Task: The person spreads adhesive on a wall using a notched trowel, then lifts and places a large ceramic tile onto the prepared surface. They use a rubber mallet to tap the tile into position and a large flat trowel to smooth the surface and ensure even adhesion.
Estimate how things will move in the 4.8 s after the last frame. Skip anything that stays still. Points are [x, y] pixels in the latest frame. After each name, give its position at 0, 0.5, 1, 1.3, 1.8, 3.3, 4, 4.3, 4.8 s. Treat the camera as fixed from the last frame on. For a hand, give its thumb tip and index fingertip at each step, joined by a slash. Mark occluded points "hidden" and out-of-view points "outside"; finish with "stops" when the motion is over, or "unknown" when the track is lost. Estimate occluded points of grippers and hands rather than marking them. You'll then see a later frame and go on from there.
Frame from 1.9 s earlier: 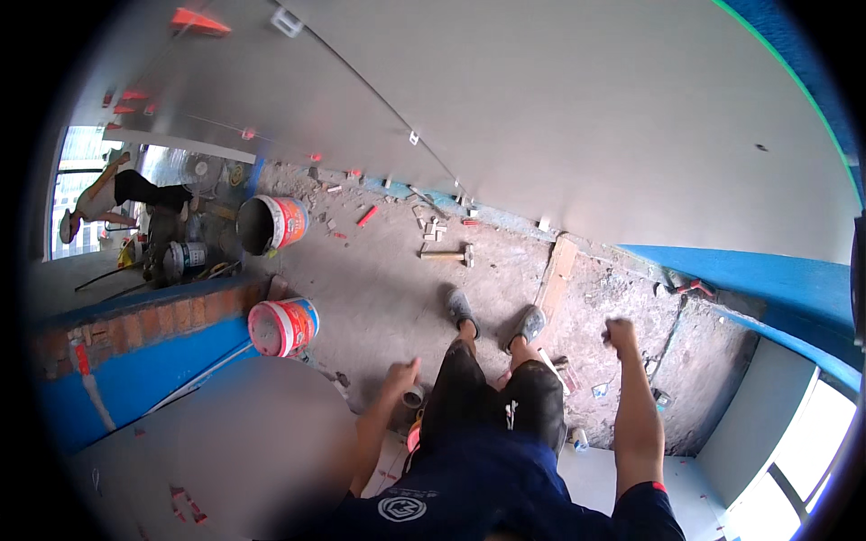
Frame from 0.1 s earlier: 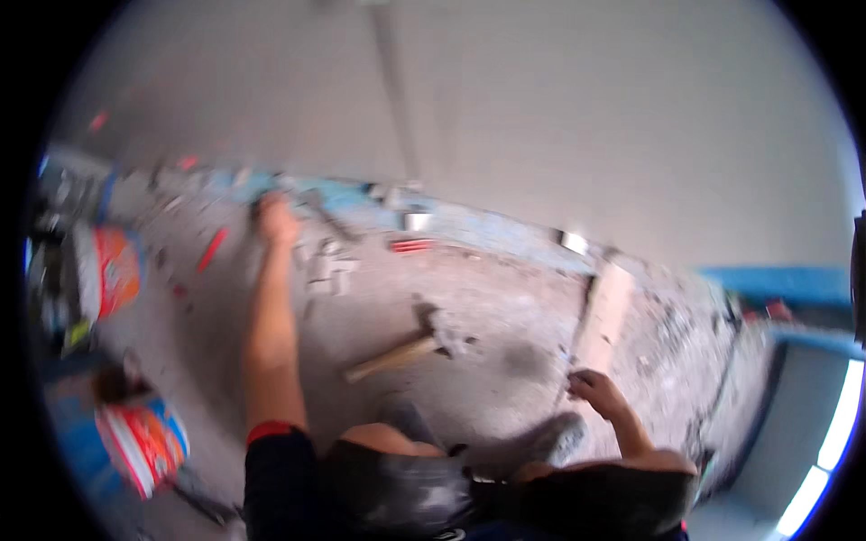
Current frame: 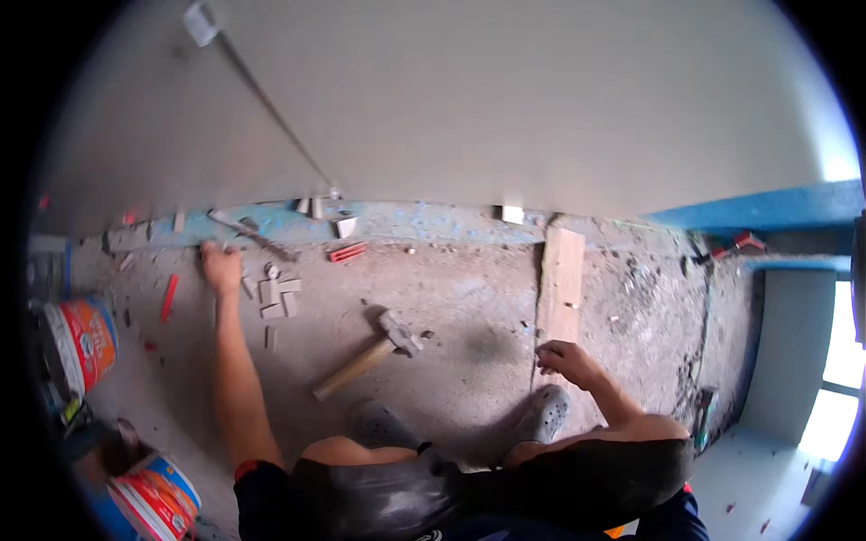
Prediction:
flat metal pry bar: [254, 235] [247, 238] [514, 322] [531, 309] [482, 359] [569, 253] [561, 247] stops
small tile offcut block: hidden hidden [438, 341] [473, 341] [336, 340] [533, 217] stops
left hand: [227, 244]/[217, 241] [247, 236]/[249, 238] [453, 344]/[455, 355] [472, 352]/[473, 340] [339, 348]/[338, 343] [536, 232]/[535, 227] [480, 225]/[476, 218] [461, 201]/[465, 201] [460, 202]/[466, 202]
right hand: [541, 358]/[535, 356] [511, 352]/[504, 355] [495, 382]/[465, 369] [515, 365]/[514, 367] [500, 391]/[506, 395] [550, 277]/[550, 285] stops

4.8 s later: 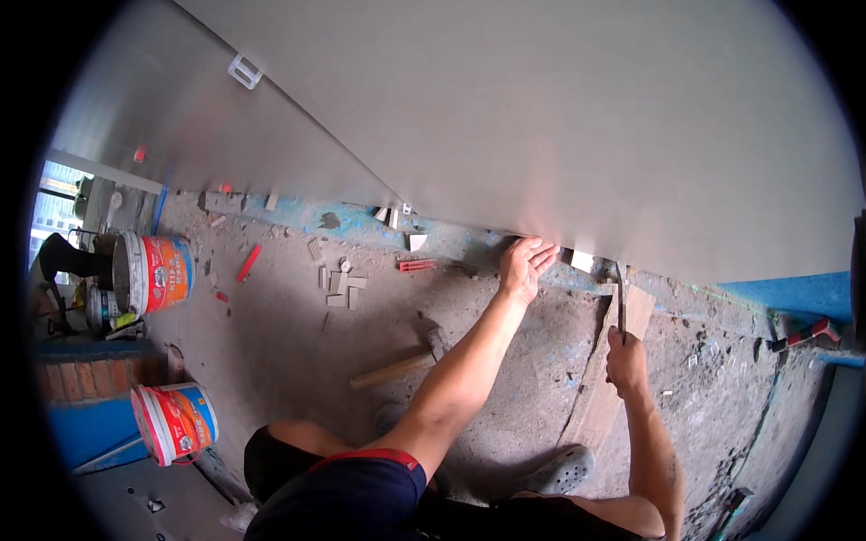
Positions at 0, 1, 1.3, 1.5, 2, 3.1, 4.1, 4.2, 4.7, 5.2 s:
white angular tile shard: [417, 242] [417, 242] [417, 242] [417, 242] [417, 242] [479, 258] [577, 276] [586, 268] [588, 258] [514, 252]
left hand: [533, 238]/[540, 239] [532, 239]/[540, 240] [530, 237]/[540, 238] [529, 237]/[541, 236] [529, 239]/[540, 237] [481, 268]/[474, 253] [565, 286]/[558, 269] [575, 279]/[568, 263] [585, 261]/[572, 255] [520, 251]/[512, 249]

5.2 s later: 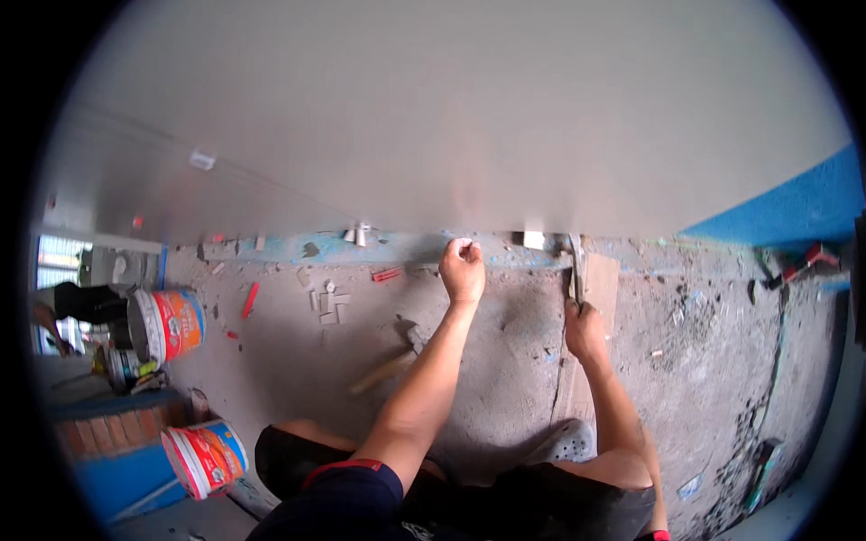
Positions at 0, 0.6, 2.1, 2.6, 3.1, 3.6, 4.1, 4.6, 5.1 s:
flat metal pry bar: [579, 276] [576, 278] hidden hidden hidden hidden [578, 430] stops
left hand: [476, 244]/[469, 244] [448, 189]/[413, 212] unknown

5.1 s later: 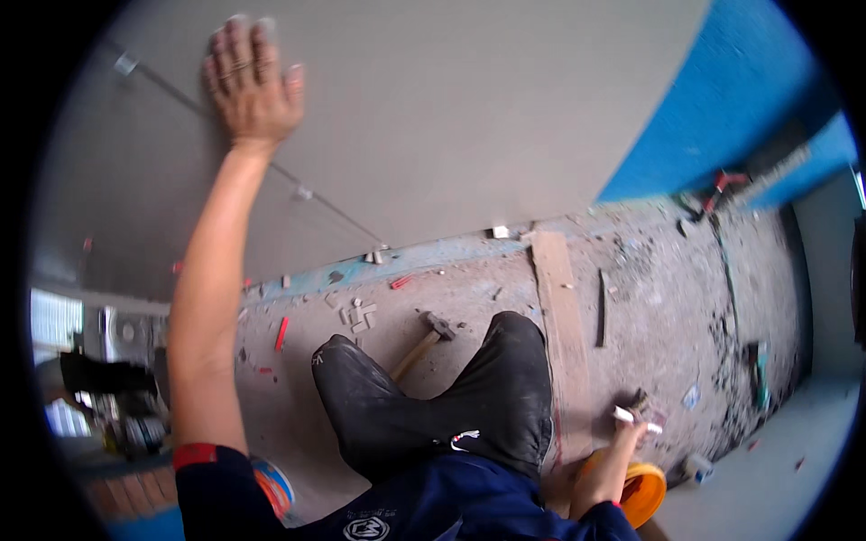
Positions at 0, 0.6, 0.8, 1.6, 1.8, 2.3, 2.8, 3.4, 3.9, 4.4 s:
rubber tile-beating float with white handle: [639, 415] [602, 279] [587, 291] [573, 250] [549, 215] [518, 211] [500, 203] [510, 231] [531, 190] [470, 76]
left hand: [302, 62]/[264, 19] [366, 124]/[302, 111] [394, 167]/[341, 177] [352, 187]/[332, 213] [350, 187]/[333, 212] [347, 185]/[328, 213] [330, 177]/[320, 207] [333, 177]/[318, 209] [344, 172]/[319, 197] [363, 167]/[326, 193]
right hand: [649, 419]/[640, 410] [631, 324]/[646, 329] [634, 318]/[661, 308] [607, 257]/[633, 236] [593, 242]/[619, 227] [573, 239]/[595, 228] [528, 236]/[549, 225] [534, 262]/[556, 246] [594, 245]/[609, 251] [518, 162]/[532, 179]

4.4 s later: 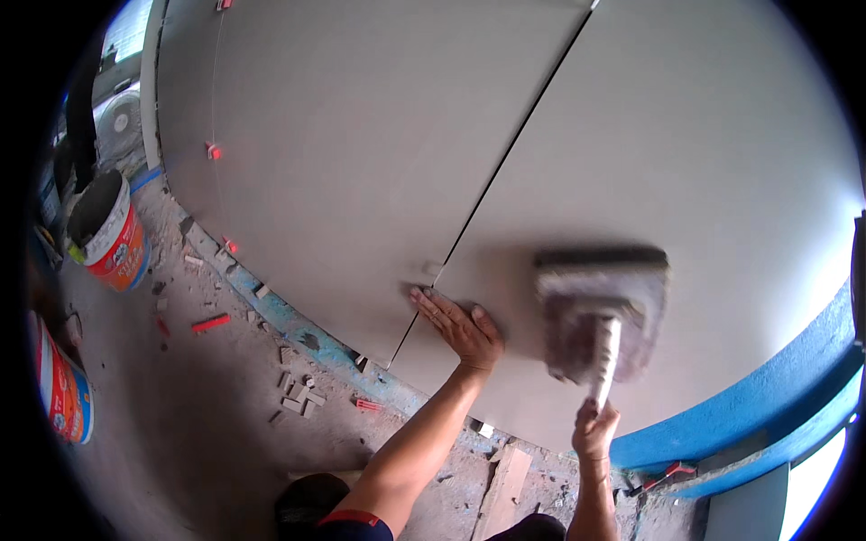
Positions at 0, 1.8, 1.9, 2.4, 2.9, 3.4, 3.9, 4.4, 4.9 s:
rubber tile-beating float with white handle: [601, 314] [529, 511] [540, 444] [539, 441] [527, 461] [512, 503] [507, 435] [475, 411] [475, 401]
left hand: [479, 308]/[427, 293] [576, 301]/[582, 269] [578, 300]/[581, 267] [578, 299]/[593, 276] [573, 286]/[585, 266] [556, 278]/[568, 262] [557, 284]/[613, 255] [596, 335]/[640, 313] [564, 316]/[613, 302]
right hand: [594, 403]/[586, 420] [538, 517]/[535, 504] [533, 483]/[531, 480] [529, 486]/[526, 482] [524, 499]/[520, 494] [516, 508]/[516, 497] [509, 470]/[512, 463] [482, 455]/[494, 453] [478, 449]/[489, 450]

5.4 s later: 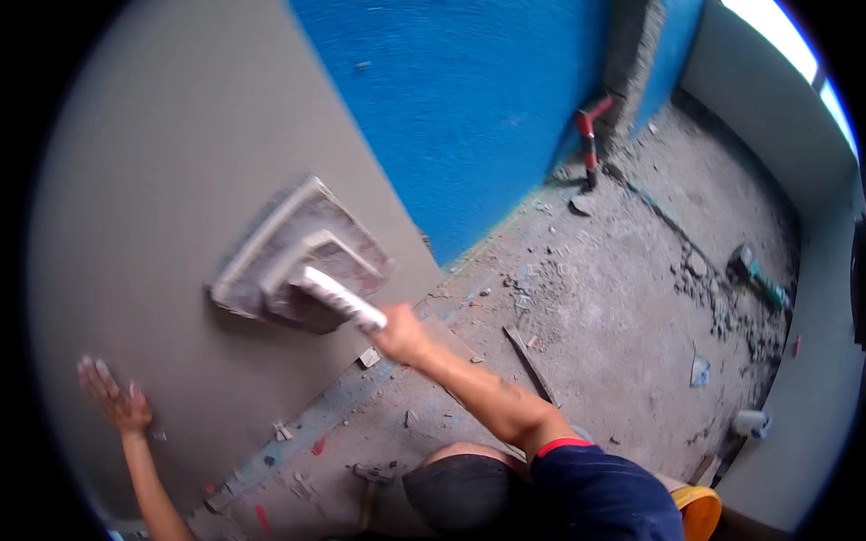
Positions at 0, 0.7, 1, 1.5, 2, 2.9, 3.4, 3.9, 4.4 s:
rubber tile-beating float with white handle: [303, 264] [339, 232] [383, 211] [237, 289] [299, 401] [157, 156] hidden hidden hidden
left hand: [127, 384]/[97, 366] [94, 364]/[59, 334] unknown
right hand: [359, 335]/[371, 325] [397, 299]/[407, 307] [424, 273]/[435, 297] [280, 390]/[300, 373] [288, 436]/[297, 414] [234, 255]/[270, 280] [97, 194]/[154, 197] unknown

